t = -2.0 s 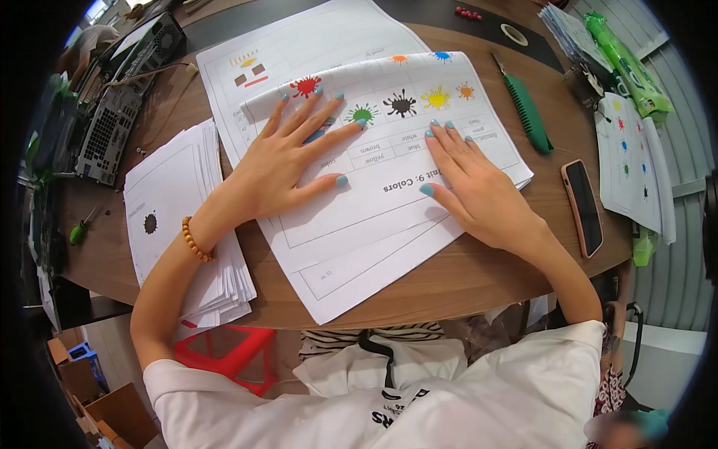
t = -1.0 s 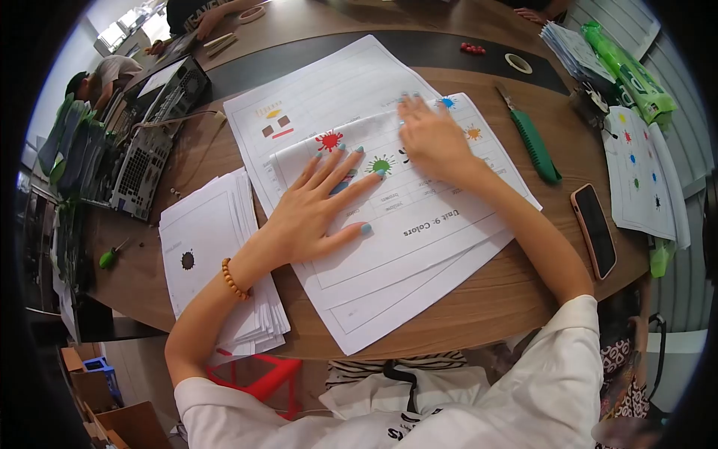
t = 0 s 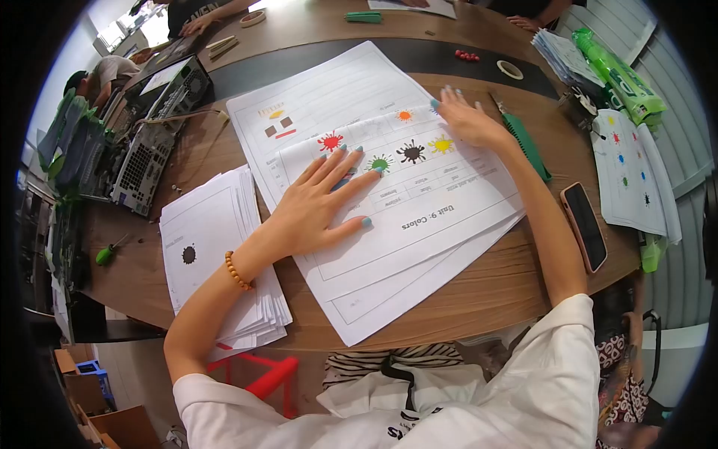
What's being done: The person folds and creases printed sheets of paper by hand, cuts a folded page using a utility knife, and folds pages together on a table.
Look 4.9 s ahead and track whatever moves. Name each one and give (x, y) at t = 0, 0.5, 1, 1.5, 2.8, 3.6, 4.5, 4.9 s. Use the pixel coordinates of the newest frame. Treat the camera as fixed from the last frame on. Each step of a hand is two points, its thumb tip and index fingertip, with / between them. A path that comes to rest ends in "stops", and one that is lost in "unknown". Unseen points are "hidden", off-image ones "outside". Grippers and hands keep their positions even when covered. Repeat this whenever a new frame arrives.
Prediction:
worksheet with colored paint splats: (399, 191) (394, 190) (397, 87) (395, 157) (369, 213) (376, 194) (371, 274) (372, 274)
left hand: (357, 219)/(376, 172) (358, 219)/(376, 172) (271, 134)/(261, 108) (315, 172)/(326, 155) (374, 272)/(399, 225) (334, 202)/(344, 186) (351, 212)/(352, 212) (352, 222)/(355, 213)
right hand: (443, 117)/(436, 99) (386, 109)/(389, 94) (461, 47)/(457, 45) (475, 144)/(463, 127) (444, 174)/(433, 149) (433, 169)/(423, 133) (411, 214)/(403, 200) (412, 210)/(402, 200)

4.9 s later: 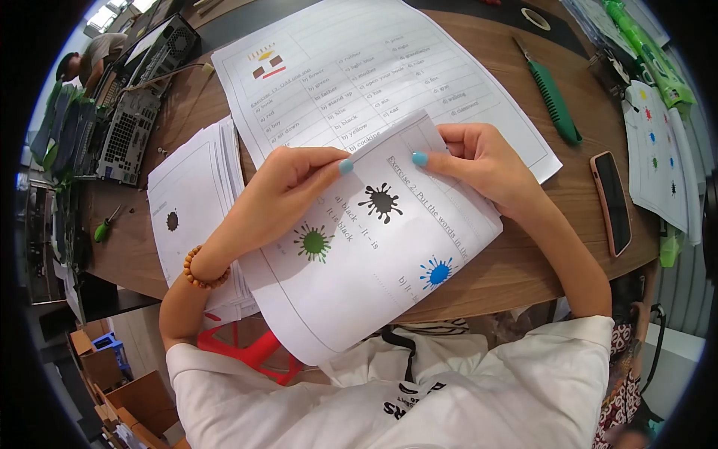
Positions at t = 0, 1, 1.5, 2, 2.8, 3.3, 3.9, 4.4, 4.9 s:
worksheet with colored paint splats: (368, 238) (369, 209) (372, 210) (371, 210) (367, 60) (390, 140) stops
green utility knife: (551, 95) (551, 95) (551, 95) (551, 95) (551, 95) (544, 81) (520, 264) (523, 251) (520, 231)
left hand: (343, 176)/(349, 164) (328, 160)/(344, 145) (332, 158)/(342, 141) (335, 160)/(344, 143) (229, 124)/(220, 70) (336, 198)/(336, 156) (380, 245)/(413, 192) (382, 243)/(408, 188) (368, 226)/(411, 205)
right hand: (418, 162)/(408, 148) (364, 350)/(322, 283) (405, 267)/(387, 189) (477, 216)/(472, 149) (540, 171)/(541, 109) (549, 104)/(565, 91) (544, 297)/(554, 261) (544, 286)/(555, 248) (537, 268)/(550, 231)

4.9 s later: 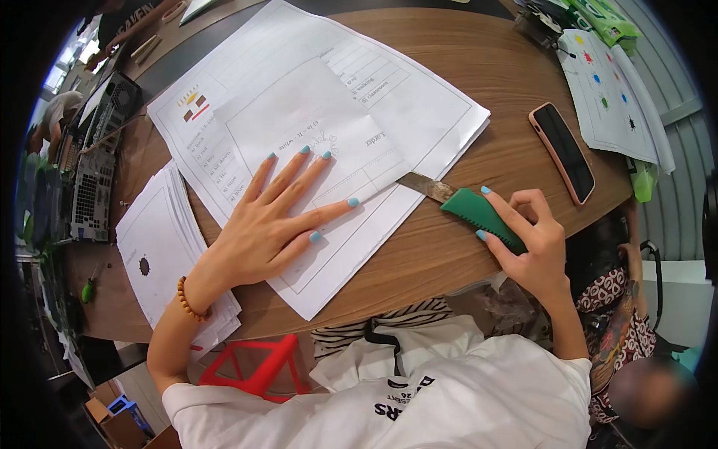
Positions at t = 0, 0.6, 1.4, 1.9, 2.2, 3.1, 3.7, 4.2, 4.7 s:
green utility knife: (460, 203) (442, 178) (406, 125) (405, 108) (399, 98) (402, 99) (378, 72) outside (524, 156)
right hand: (490, 236)/(491, 195) (479, 210)/(476, 170) (446, 149)/(437, 113) (447, 127)/(435, 95) (440, 111)/(427, 82) (440, 118)/(429, 86) (414, 90)/(403, 62) (425, 23)/(424, 3) (539, 193)/(538, 174)

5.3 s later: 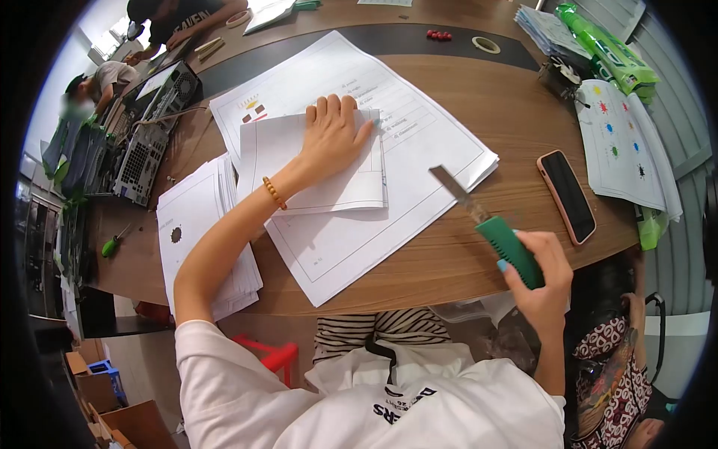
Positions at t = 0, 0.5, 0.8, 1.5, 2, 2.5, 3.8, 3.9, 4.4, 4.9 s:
worksheet with colored paint splats: (314, 161) (317, 164) (320, 165) (320, 166) (321, 163) (322, 162) (330, 163) (328, 163) (317, 163) (252, 108)
green utility knife: (489, 229) (466, 261) (426, 259) (408, 240) (408, 190) (428, 164) (416, 163) (416, 143) (432, 106) (432, 106)
left hand: (367, 129)/(352, 111) (352, 226)/(383, 170) (363, 218)/(385, 165) (360, 193)/(369, 139) (357, 194)/(371, 140) (363, 211)/(372, 141) (361, 199)/(371, 140) unknown
right hand: (510, 261)/(522, 233) (479, 303)/(499, 281) (449, 305)/(464, 276) (431, 286)/(446, 260) (433, 233)/(446, 213) (462, 198)/(476, 181) (435, 186)/(448, 171) (433, 158)/(445, 142) (390, 150)/(401, 138) (271, 156)/(242, 118)

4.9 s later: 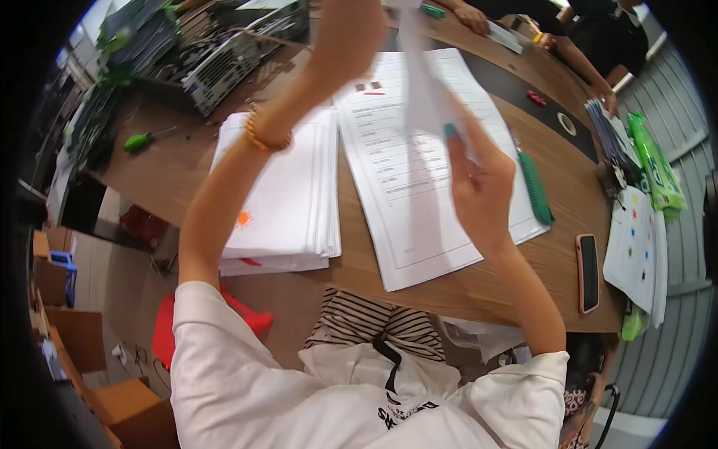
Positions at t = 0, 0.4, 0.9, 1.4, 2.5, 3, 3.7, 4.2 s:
worksheet with colored paint splats: (424, 90) (271, 181) (279, 177) stops
text worksheet with small face picture: (421, 168) (421, 168) (421, 168) (421, 168) (451, 145) (450, 134) (489, 159) (508, 177)
left hand: (400, 9)/outside outside (430, 152)/(427, 119) (356, 91)/(337, 63) (350, 83)/(318, 54) (342, 68)/(323, 52) (341, 59)/(329, 75) (343, 57)/(355, 48)
right hand: (446, 146)/(444, 100) (301, 255)/(276, 226) (511, 170)/(522, 144) (544, 187)/(556, 167) (473, 261)/(469, 238) (499, 251)/(499, 245) (517, 234)/(526, 231) (479, 265)/(477, 253)

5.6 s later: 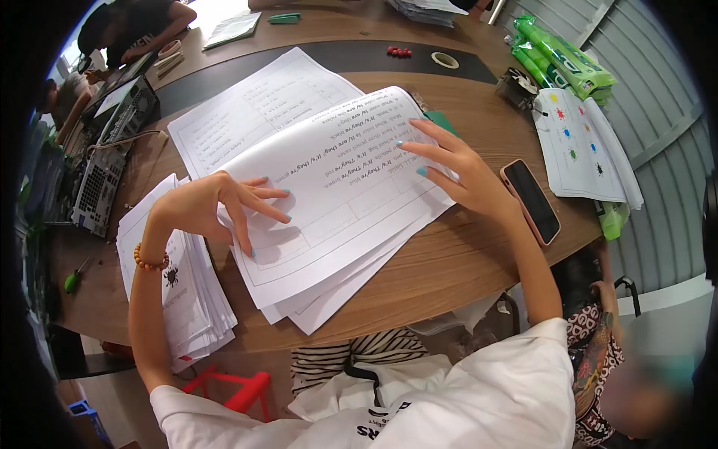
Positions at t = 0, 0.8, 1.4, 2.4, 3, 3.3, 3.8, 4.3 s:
text worksheet with small face picture: (331, 196) (333, 208) (329, 201) (326, 200) (309, 200) (316, 203) (325, 194) (315, 203)
left hand: (224, 252)/(250, 251) (229, 268)/(248, 267) (342, 258)/(355, 191) (342, 244)/(351, 190) (346, 241)/(343, 186) (347, 241)/(345, 188) (341, 244)/(342, 191) (345, 240)/(348, 185)
right hand: (425, 171)/(406, 148) (399, 247)/(374, 226) (391, 260)/(367, 244) (437, 235)/(409, 204) (344, 161)/(321, 153) (307, 128)/(301, 107) (229, 192)/(218, 165) (311, 114)/(302, 108)

